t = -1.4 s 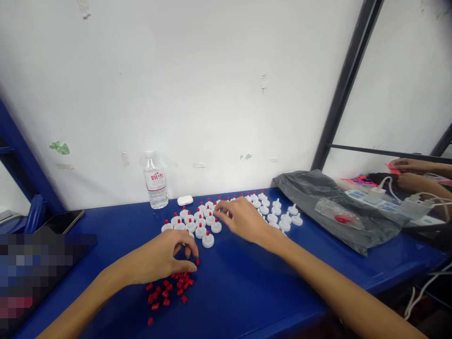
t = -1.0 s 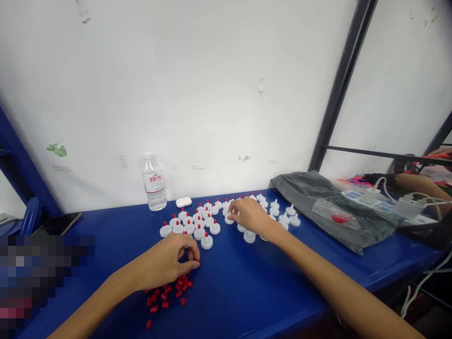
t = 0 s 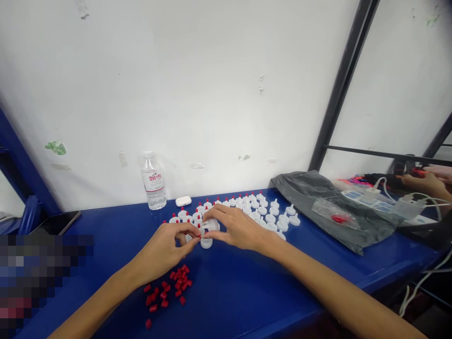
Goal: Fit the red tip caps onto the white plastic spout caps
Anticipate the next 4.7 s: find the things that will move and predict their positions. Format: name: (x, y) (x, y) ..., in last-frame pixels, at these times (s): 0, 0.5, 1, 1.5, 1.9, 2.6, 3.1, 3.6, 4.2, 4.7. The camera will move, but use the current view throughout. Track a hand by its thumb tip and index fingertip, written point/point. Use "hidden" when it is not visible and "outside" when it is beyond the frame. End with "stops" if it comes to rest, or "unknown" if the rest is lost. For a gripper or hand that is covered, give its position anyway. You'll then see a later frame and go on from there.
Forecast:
white spout cap: (210, 226) (211, 228) (210, 227) (205, 229) (204, 233) (203, 235) (204, 237) (178, 230) (171, 241) hidden
red tip cap: (200, 235) (200, 228) (197, 226) hidden hidden hidden hidden (173, 223) (172, 233) hidden
left hand: (202, 238)/(201, 240) (201, 230)/(201, 229) (201, 231)/(195, 249) (197, 228)/(191, 250) (198, 232)/(189, 253) (198, 232)/(194, 254) (199, 235)/(191, 258) (176, 229)/(161, 240) (177, 218)/(163, 233) (190, 261)/(185, 267)
right hand: (206, 238)/(203, 224) (203, 243)/(200, 224) (202, 245)/(203, 225) (201, 245)/(200, 223) (200, 249)/(201, 231) (201, 250)/(200, 237) (196, 255)/(200, 235) (225, 197)/(222, 199) (224, 210)/(223, 211) (221, 210)/(216, 205)

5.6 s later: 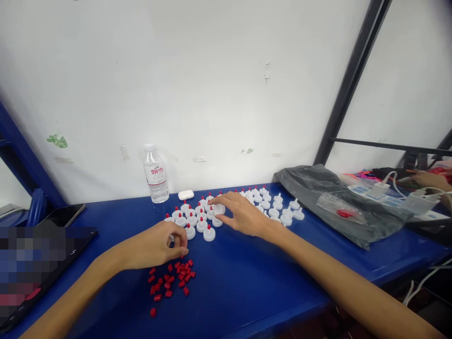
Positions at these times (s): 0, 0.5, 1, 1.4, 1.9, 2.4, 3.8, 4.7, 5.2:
white spout cap: (218, 209) (213, 217) (209, 224) (207, 218) (206, 225) (206, 229) (167, 223) (161, 233) hidden
red tip cap: (185, 252) (194, 226) (199, 223) (198, 217) hidden hidden hidden (162, 225) hidden
white spout cap with red tip: (209, 234) (209, 234) (204, 240) (201, 226) stops
left hand: (192, 251)/(184, 257) (196, 227)/(193, 233) (203, 226)/(202, 224) (202, 221)/(198, 233) (198, 223)/(195, 246) (197, 228)/(192, 250) (168, 211)/(164, 214) (165, 215)/(159, 224) (189, 241)/(186, 246)
right hand: (218, 216)/(209, 205) (211, 228)/(202, 214) (205, 237)/(198, 219) (205, 231)/(201, 212) (203, 237)/(200, 219) (201, 244)/(196, 220) (223, 206)/(219, 201) (241, 200)/(239, 201) (230, 194)/(230, 195)

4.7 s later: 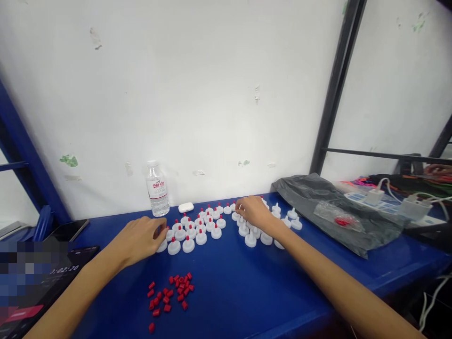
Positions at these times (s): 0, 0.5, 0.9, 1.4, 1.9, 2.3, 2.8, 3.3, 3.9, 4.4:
white spout cap: hidden (226, 209) (217, 222) (216, 226) (213, 225) (213, 223) (212, 224) (208, 225) (208, 232) (211, 221)
red tip cap: hidden hidden (191, 273) (196, 250) (201, 210) (204, 223) (203, 223) (199, 224) (200, 228) (202, 222)
left hand: (167, 228)/(161, 237) (189, 253)/(186, 258) (195, 274)/(193, 271) (201, 251)/(197, 257) (202, 211)/(201, 210) (205, 223)/(204, 225) (205, 224)/(203, 224) (203, 224)/(200, 237) (202, 232)/(199, 253) (198, 225)/(194, 242)
right hand: (240, 211)/(238, 212) (228, 205)/(228, 206) (212, 225)/(210, 219) (209, 230)/(208, 224) (207, 233)/(208, 222) (209, 235)/(207, 224) (206, 234)/(208, 224) (204, 236)/(203, 219) (203, 249)/(203, 231) (210, 226)/(205, 217)

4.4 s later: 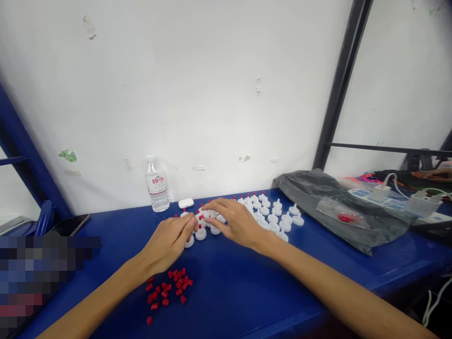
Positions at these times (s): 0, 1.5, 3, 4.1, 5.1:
white spout cap: hidden (228, 216) (212, 241) (211, 228) (205, 227)
red tip cap: hidden (187, 265) (201, 241) (203, 226) (197, 222)
left hand: (196, 221)/(193, 237) (190, 265)/(190, 268) (202, 242)/(202, 246) (204, 226)/(206, 229) (197, 221)/(192, 245)
right hand: (208, 221)/(203, 212) (226, 213)/(228, 215) (214, 247)/(207, 240) (211, 236)/(207, 224) (204, 237)/(205, 223)

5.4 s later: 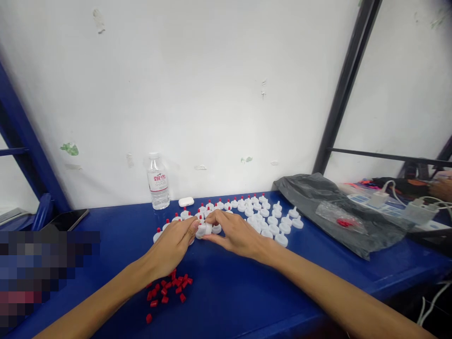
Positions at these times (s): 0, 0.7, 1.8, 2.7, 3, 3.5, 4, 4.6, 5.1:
white spout cap: (206, 229) (205, 231) (240, 202) hidden hidden hidden hidden hidden hidden
white spout cap: hidden hidden hidden hidden hidden (242, 203) (237, 202) (220, 211) (213, 225)
red tip cap: hidden hidden hidden hidden hidden hidden (192, 276) (202, 224) (205, 226)
left hand: (201, 221)/(192, 241) (192, 231)/(189, 243) (190, 218)/(183, 232) (197, 227)/(187, 241) (197, 235)/(191, 250) (199, 259)/(198, 268) (196, 279)/(195, 282) (203, 226)/(204, 225) (204, 229)/(209, 224)
right hand: (205, 239)/(208, 227) (202, 246)/(206, 231) (234, 201)/(236, 200) (238, 201)/(237, 202) (244, 202)/(243, 202) (243, 198)/(243, 199) (236, 196)/(237, 198) (217, 215)/(215, 209) (207, 240)/(204, 220)

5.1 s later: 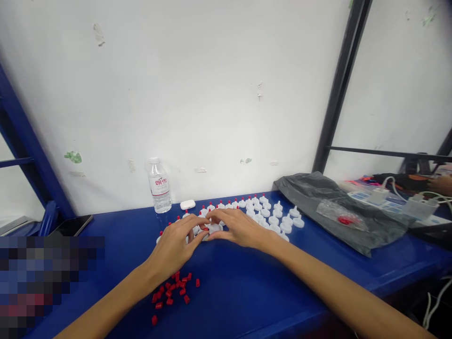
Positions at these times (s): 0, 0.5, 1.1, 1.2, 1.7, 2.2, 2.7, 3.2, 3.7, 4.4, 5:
white spout cap: (215, 227) (212, 224) (210, 222) (210, 223) (210, 230) (207, 230) (214, 240) (220, 230) (222, 223) stops
red tip cap: (206, 228) (203, 225) (202, 224) (201, 224) (201, 230) (205, 232) (209, 235) (221, 222) (222, 216) stops
white spout cap: (245, 227) (245, 227) (245, 227) (245, 227) (245, 227) (245, 227) (245, 227) (245, 227) (245, 227) (245, 227) (232, 232)
left hand: (205, 231)/(210, 226) (204, 227)/(206, 225) (201, 226)/(203, 227) (200, 226)/(204, 227) (199, 229)/(199, 243) (200, 227)/(197, 242) (192, 220)/(193, 228) (194, 222)/(191, 234) (195, 224)/(193, 237) (200, 250)/(197, 257) (197, 277)/(194, 277)
right hand: (209, 242)/(205, 222) (210, 237)/(204, 218) (209, 234)/(205, 215) (208, 236)/(205, 216) (207, 242)/(203, 226) (206, 240)/(198, 222) (208, 241)/(211, 235) (220, 226)/(223, 225) (224, 221)/(222, 216) (234, 206)/(232, 202) (230, 236)/(231, 230)

